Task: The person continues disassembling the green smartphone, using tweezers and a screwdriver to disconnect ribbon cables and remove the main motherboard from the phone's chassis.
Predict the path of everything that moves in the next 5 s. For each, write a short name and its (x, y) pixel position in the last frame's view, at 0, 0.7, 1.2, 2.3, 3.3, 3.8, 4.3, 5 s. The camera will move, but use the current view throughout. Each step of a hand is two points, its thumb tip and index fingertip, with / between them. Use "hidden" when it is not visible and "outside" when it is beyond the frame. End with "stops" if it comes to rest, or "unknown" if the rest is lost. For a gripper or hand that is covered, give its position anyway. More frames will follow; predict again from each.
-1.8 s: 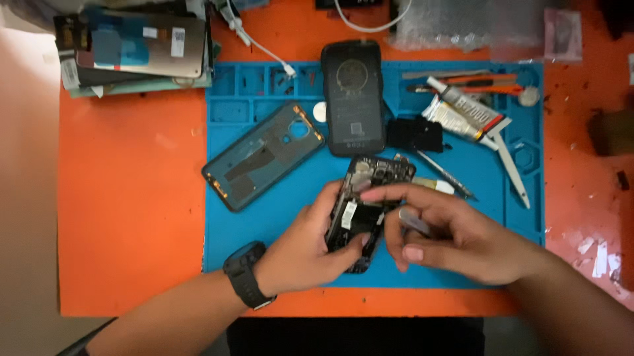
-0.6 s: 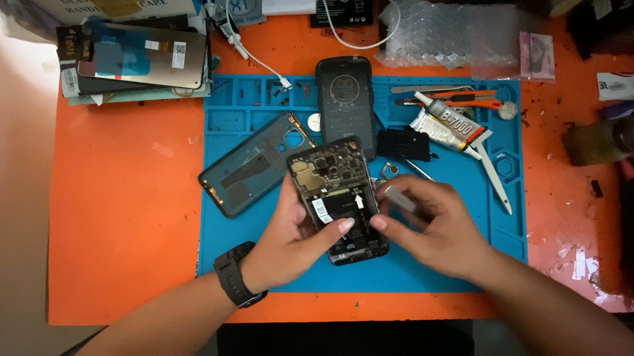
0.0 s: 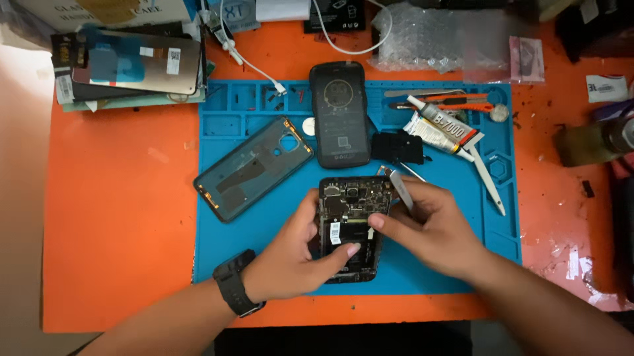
opened smartphone with exposed motherboard and battery: (352, 227) (335, 209) (330, 202) (346, 191) (363, 195) (364, 195) (364, 193) (355, 187)
metal tweezers: (404, 195) (419, 194) (419, 200) (446, 184) (461, 182) (462, 180) (463, 179) (446, 181)
left hand: (353, 242)/(351, 186) (344, 229)/(326, 165) (337, 223)/(313, 158) (315, 219)/(302, 163) (322, 225)/(314, 163) (330, 221)/(323, 175) (328, 216)/(320, 170) (323, 216)/(315, 170)
right hand: (373, 216)/(367, 206) (378, 213)/(387, 196) (382, 212)/(387, 193) (411, 197)/(404, 184) (415, 198)/(413, 172) (413, 198)/(414, 164) (415, 199)/(416, 164) (404, 200)/(404, 161)

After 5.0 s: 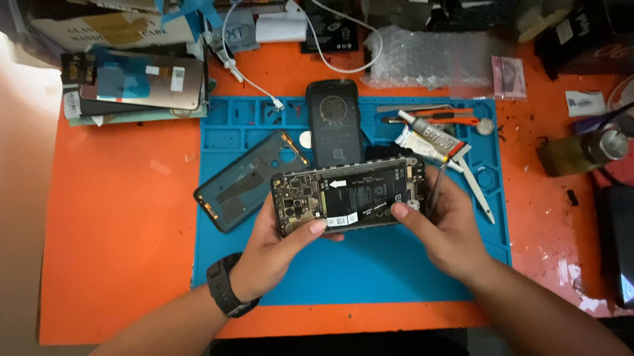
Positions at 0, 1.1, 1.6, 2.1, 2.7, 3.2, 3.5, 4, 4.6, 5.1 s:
opened smartphone with exposed motherboard and battery: (350, 197) (355, 202) (356, 201) (352, 203) (334, 220) (342, 226) (342, 212) (336, 209) (351, 233) (343, 218)
metal tweezers: (435, 190) (448, 189) (452, 191) (445, 187) (431, 208) (410, 219) (411, 218) (418, 206) (418, 200) (421, 200)
left hand: (319, 225)/(311, 180) (331, 240)/(318, 200) (329, 237)/(317, 197) (320, 242)/(309, 186) (325, 238)/(327, 199) (329, 252)/(321, 199) (335, 243)/(325, 178) (332, 235)/(321, 177) (341, 248)/(349, 203) (329, 228)/(334, 179)
right hand: (396, 208)/(395, 172) (409, 204)/(411, 171) (411, 207)/(415, 171) (409, 208)/(415, 177) (405, 225)/(392, 193) (374, 229)/(369, 212) (375, 228)/(380, 214) (384, 218)/(381, 201) (391, 212)/(385, 179) (389, 210)/(381, 183)

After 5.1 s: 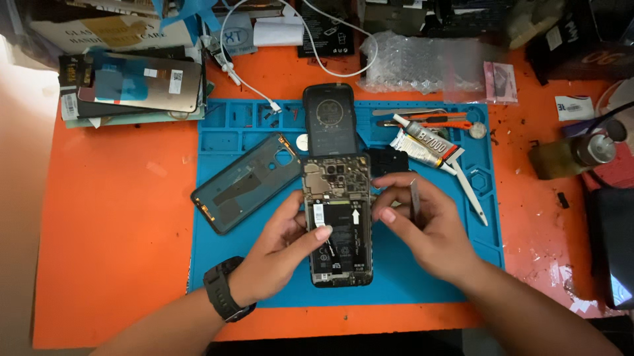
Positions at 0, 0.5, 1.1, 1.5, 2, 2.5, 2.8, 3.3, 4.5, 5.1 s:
opened smartphone with exposed motherboard and battery: (339, 220) (346, 252) (348, 226) (343, 224) (346, 231) (345, 233) (345, 232) (342, 231) stops
metal tweezers: (415, 202) (407, 201) (440, 189) (431, 192) (426, 201) (424, 203) (425, 202) (422, 199) (431, 191) (426, 193)
left hand: (325, 228)/(330, 181) (340, 252)/(360, 216) (311, 249)/(339, 204) (316, 230)/(329, 201) (318, 240)/(336, 210) (319, 242)/(335, 210) (317, 239)/(336, 211) (313, 234)/(333, 206) (310, 231)/(331, 207) (310, 228)/(332, 207)
right hand: (384, 211)/(376, 185) (376, 216)/(368, 193) (407, 194)/(409, 180) (400, 206)/(398, 185) (382, 216)/(385, 203) (379, 219)/(383, 202) (380, 218)/(386, 205) (388, 210)/(382, 193) (395, 204)/(389, 191) (392, 206)/(386, 192)

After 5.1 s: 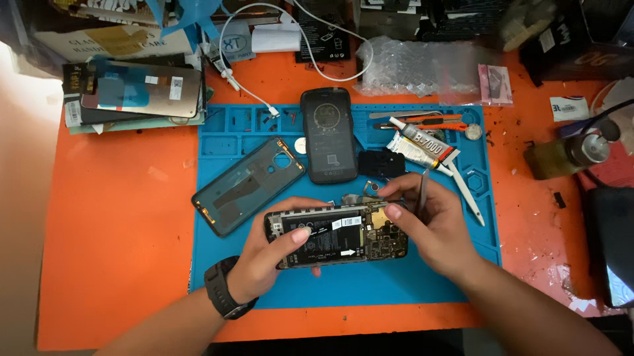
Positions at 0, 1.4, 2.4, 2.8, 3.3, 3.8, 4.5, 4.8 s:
opened smartphone with exposed motherboard and battery: (337, 235) (338, 238) (339, 238) (340, 234) (338, 235) (340, 237) (340, 237) (332, 221)
metal tweezers: (422, 195) (415, 206) (415, 206) (416, 206) (416, 208) (421, 206) (419, 208) (418, 199)
left hand: (308, 230)/(329, 210) (305, 234)/(328, 212) (309, 237)/(329, 213) (323, 238)/(331, 214) (319, 236)/(329, 214) (320, 243)/(330, 216) (314, 239)/(326, 215) (302, 229)/(317, 200)
right hand: (388, 208)/(382, 195) (375, 222)/(371, 207) (376, 225)/(375, 208) (375, 224)/(375, 208) (374, 224)/(374, 207) (373, 226)/(373, 210) (378, 225)/(376, 209) (381, 217)/(374, 198)

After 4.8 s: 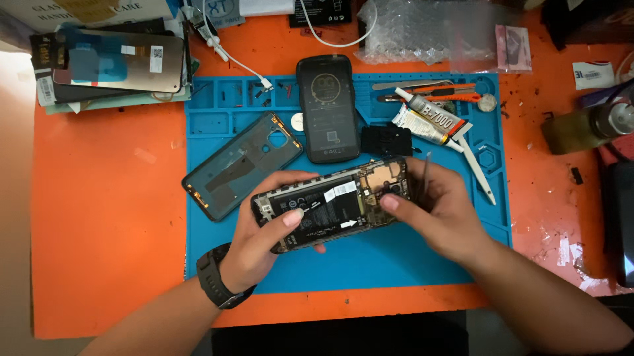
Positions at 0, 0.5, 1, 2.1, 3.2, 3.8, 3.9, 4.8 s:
opened smartphone with exposed motherboard and battery: (332, 204) (367, 214) (345, 190) (269, 176) (347, 219) (351, 217) (352, 220) (351, 226)
metal tweezers: (426, 178) (443, 182) (430, 178) (355, 231) hidden hidden hidden hidden
left hand: (299, 214)/(316, 181) (343, 236)/(348, 185) (323, 216)/(331, 190) (271, 195)/(262, 140) (351, 242)/(346, 179) (358, 256)/(345, 179) (358, 257)/(345, 180) (351, 264)/(349, 188)
right hand: (385, 198)/(377, 177) (388, 193)/(396, 167) (384, 199)/(385, 173) (347, 240)/(341, 224) (346, 213)/(342, 185) (345, 209)/(344, 191) (347, 211)/(344, 189) (344, 219)/(341, 197)

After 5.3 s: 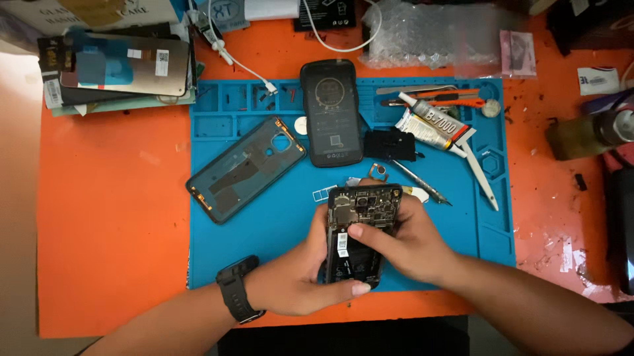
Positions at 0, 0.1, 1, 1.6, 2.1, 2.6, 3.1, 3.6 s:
opened smartphone with exposed motherboard and battery: (360, 235) (361, 237) (319, 192) (345, 218) (349, 222) (349, 221) (338, 209) (299, 177)
left hand: (360, 278)/(360, 199) (362, 283)/(360, 203) (322, 216)/(304, 161) (338, 233)/(344, 182) (343, 237)/(348, 188) (342, 233)/(350, 186) (337, 230)/(327, 180) (309, 200)/(265, 142)
right hand: (352, 226)/(344, 205) (353, 225)/(345, 206) (341, 238)/(344, 206) (367, 214)/(351, 191) (371, 212)/(353, 195) (367, 216)/(350, 190) (363, 224)/(363, 199) (356, 219)/(347, 217)

